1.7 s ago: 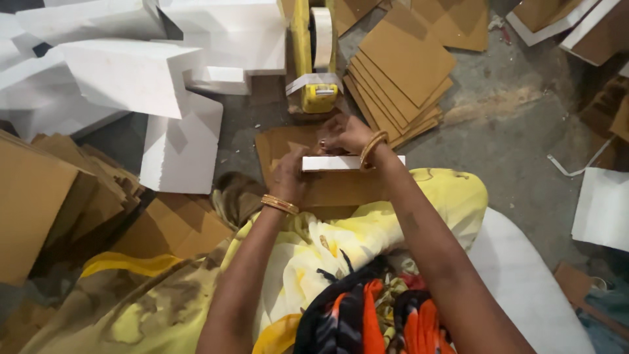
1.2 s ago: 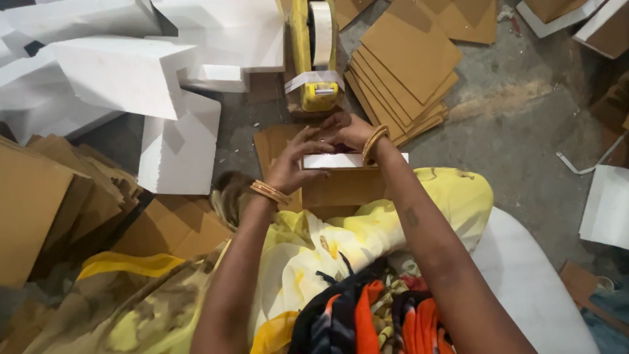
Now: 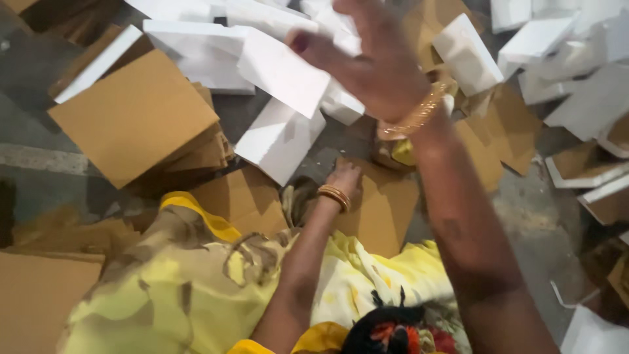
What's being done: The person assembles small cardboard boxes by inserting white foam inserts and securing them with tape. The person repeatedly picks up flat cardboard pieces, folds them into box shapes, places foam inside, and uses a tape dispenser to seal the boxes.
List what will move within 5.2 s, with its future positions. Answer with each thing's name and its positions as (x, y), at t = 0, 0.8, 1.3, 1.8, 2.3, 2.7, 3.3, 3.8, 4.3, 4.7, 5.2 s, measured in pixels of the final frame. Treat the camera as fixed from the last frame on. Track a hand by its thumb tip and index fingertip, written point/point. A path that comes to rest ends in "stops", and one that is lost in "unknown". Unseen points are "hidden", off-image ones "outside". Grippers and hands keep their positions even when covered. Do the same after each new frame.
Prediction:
white L-shaped foam insert: (283, 71) (350, 76) (389, 237) (386, 236) (398, 246) (403, 239) (393, 214) (382, 201) (390, 204) stops
brown cardboard sheet: (378, 206) (378, 206) (383, 195) (389, 200) (391, 196) (416, 194) (407, 191) (396, 181) (404, 182) (408, 181) hidden
left hand: (356, 187)/(356, 174) (348, 180)/(350, 163) (346, 175)/(345, 163) (352, 189)/(344, 183) (353, 191)/(357, 174) (411, 208)/(408, 177) (384, 207)/(401, 197) (381, 199)/(389, 176) (371, 193)/(374, 167) (379, 197)/(382, 175) (375, 194)/(381, 176)
right hand: (307, 54)/(331, 4) (410, 111)/(434, 90) (423, 245)/(429, 231) (423, 247)/(425, 231) (435, 246)/(439, 232) (437, 238)/(443, 225) (416, 218)/(449, 196) (402, 208)/(418, 197) (411, 203)/(422, 190) (414, 201)/(429, 190) outside/(332, 338)

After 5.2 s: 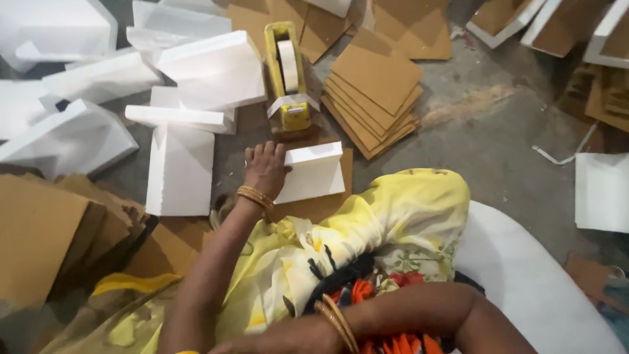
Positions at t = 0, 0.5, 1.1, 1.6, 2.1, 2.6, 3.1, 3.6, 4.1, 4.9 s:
white L-shaped foam insert: (303, 170) (301, 173) (300, 169) (305, 159) (308, 154) (306, 154) (302, 150) (297, 142) (298, 143) (301, 149)
brown cardboard sheet: (376, 69) (376, 69) (376, 69) (376, 69) (380, 71) (377, 74) (300, 193) (300, 168) (303, 168) (303, 174)
left hand: (291, 170)/(283, 151) (285, 170)/(281, 149) (285, 168)/(279, 147) (288, 155)/(284, 136) (290, 152)/(284, 134) (289, 152)/(284, 131) (290, 152)/(287, 124) (289, 155)/(282, 132) (293, 156)/(280, 136) (259, 175)/(253, 149)
right hand: outside/(228, 334) (276, 346)/(253, 315) (294, 316)/(273, 290) (315, 272)/(294, 249) (396, 83)/(419, 52) (404, 85)/(410, 68) (342, 176)/(336, 167) (329, 154)/(314, 133) (318, 148)/(328, 123) (318, 151)/(334, 133)

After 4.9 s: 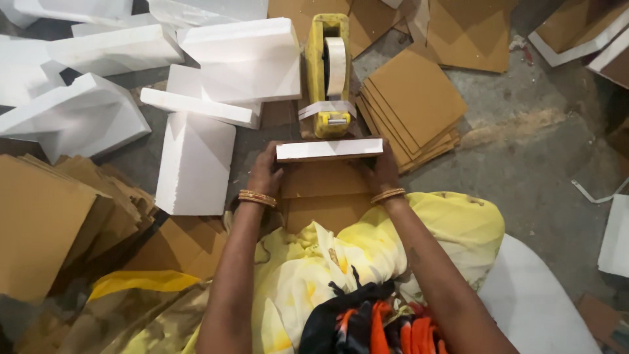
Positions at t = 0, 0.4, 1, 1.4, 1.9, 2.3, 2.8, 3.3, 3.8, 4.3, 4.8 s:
white L-shaped foam insert: (329, 150) (329, 145) (304, 158) (304, 157) (303, 156) (301, 156) (303, 157) (302, 163) (315, 171) (318, 165) (355, 164)
brown cardboard sheet: (327, 177) (327, 173) (322, 184) (321, 183) (321, 183) (317, 182) (322, 184) (321, 187) (326, 201) (333, 196) (353, 193)
left hand: (280, 171)/(277, 143) (281, 164)/(280, 139) (311, 158)/(313, 145) (311, 158)/(313, 141) (311, 154)/(312, 140) (310, 155)/(311, 141) (309, 155)/(314, 140) (313, 164)/(315, 145) (324, 176)/(329, 160) (325, 171)/(331, 154) (302, 165)/(313, 150)
right hand: (349, 157)/(369, 139) (351, 156)/(369, 140) (335, 164)/(345, 143) (370, 123)/(366, 113) (348, 170)/(345, 167) (345, 165)/(345, 162) (359, 152)/(363, 120) (338, 137)/(344, 98) (353, 160)/(351, 143) (351, 173)/(352, 160) (414, 159)/(403, 146)

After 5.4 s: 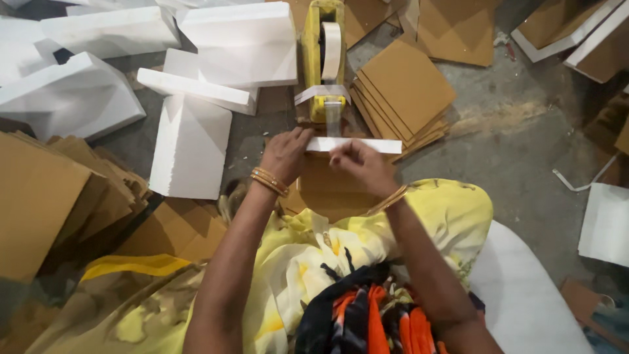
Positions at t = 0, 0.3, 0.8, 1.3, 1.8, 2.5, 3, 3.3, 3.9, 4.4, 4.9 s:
white L-shaped foam insert: (352, 146) (362, 138) (360, 137) (360, 137) (363, 138) (359, 177) (358, 176) (360, 177) (354, 128) (298, 145) (296, 144)
brown cardboard sheet: (340, 175) (358, 166) (357, 164) (349, 167) (348, 168) (350, 200) (348, 200) (348, 201) (366, 156) (316, 168) (312, 166)
left hand: (305, 150)/(311, 133) (315, 147)/(320, 123) (325, 152)/(314, 130) (313, 153)/(315, 126) (321, 155)/(318, 127) (319, 185)/(318, 164) (328, 191)/(327, 167) (311, 185)/(318, 165) (335, 156)/(330, 124) (304, 148)/(304, 130) (305, 149)/(303, 129)
right hand: (338, 158)/(335, 154) (330, 163)/(326, 157) (330, 165)/(327, 156) (333, 130)/(345, 93) (328, 125)/(345, 87) (325, 162)/(324, 136) (326, 157)/(325, 138) (318, 161)/(323, 140) (376, 160)/(376, 147) (369, 126)/(367, 116) (343, 144)/(342, 143)

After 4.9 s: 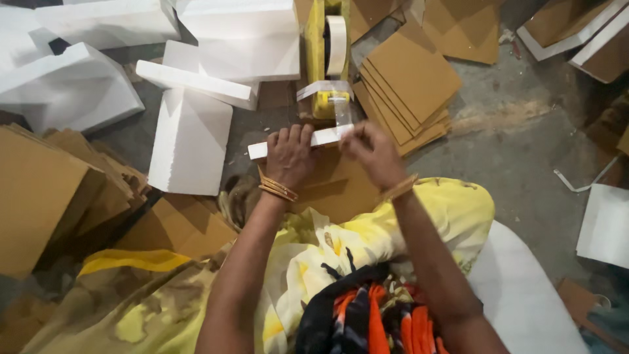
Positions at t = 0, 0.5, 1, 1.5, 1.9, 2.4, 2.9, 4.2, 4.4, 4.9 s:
white L-shaped foam insert: (301, 142) (300, 140) (301, 141) (300, 145) (296, 145) (291, 153) (294, 147) (313, 159) (319, 159) (358, 151)
brown cardboard sheet: (316, 164) (317, 167) (319, 168) (319, 169) (314, 168) (310, 177) (311, 174) (324, 190) (325, 188) (352, 177)
left hand: (309, 146)/(308, 126) (310, 145)/(307, 122) (302, 145)/(308, 126) (302, 148)/(308, 128) (302, 149)/(310, 129) (296, 159)/(304, 139) (303, 161)/(308, 138) (315, 167)/(324, 151) (309, 162)/(318, 143) (305, 160)/(306, 140)
right hand: (348, 143)/(348, 141) (339, 150)/(342, 148) (361, 143)/(363, 111) (346, 139)/(362, 100) (335, 125)/(342, 91) (333, 136)/(345, 94) (332, 123)/(345, 87) (349, 167)/(347, 159) (358, 170)/(361, 152) (414, 118)/(409, 106)

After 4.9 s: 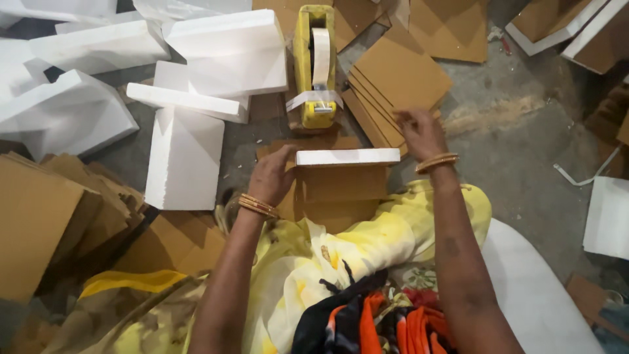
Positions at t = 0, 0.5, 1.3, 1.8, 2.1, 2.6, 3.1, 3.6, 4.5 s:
white L-shaped foam insert: (347, 156) (349, 152) (354, 139) (357, 143) (358, 150) (358, 179) (358, 178) (349, 172) hidden
brown cardboard sheet: (343, 182) (339, 180) (357, 169) (348, 176) (346, 182) (349, 204) (349, 204) (347, 197) hidden
left hand: (295, 168)/(295, 148) (301, 164)/(297, 148) (323, 160)/(309, 139) (306, 169)/(309, 138) (309, 165)/(310, 139) (317, 188)/(313, 163) (311, 194)/(316, 171) (315, 192)/(312, 161) (312, 164)/(292, 140)
right hand: (402, 121)/(397, 109) (334, 149)/(333, 149) (326, 172)/(321, 163) (323, 137)/(333, 98) (317, 138)/(329, 96) (321, 161)/(316, 137) (319, 158)/(321, 136) (360, 183)/(357, 163) (224, 116)/(227, 96)

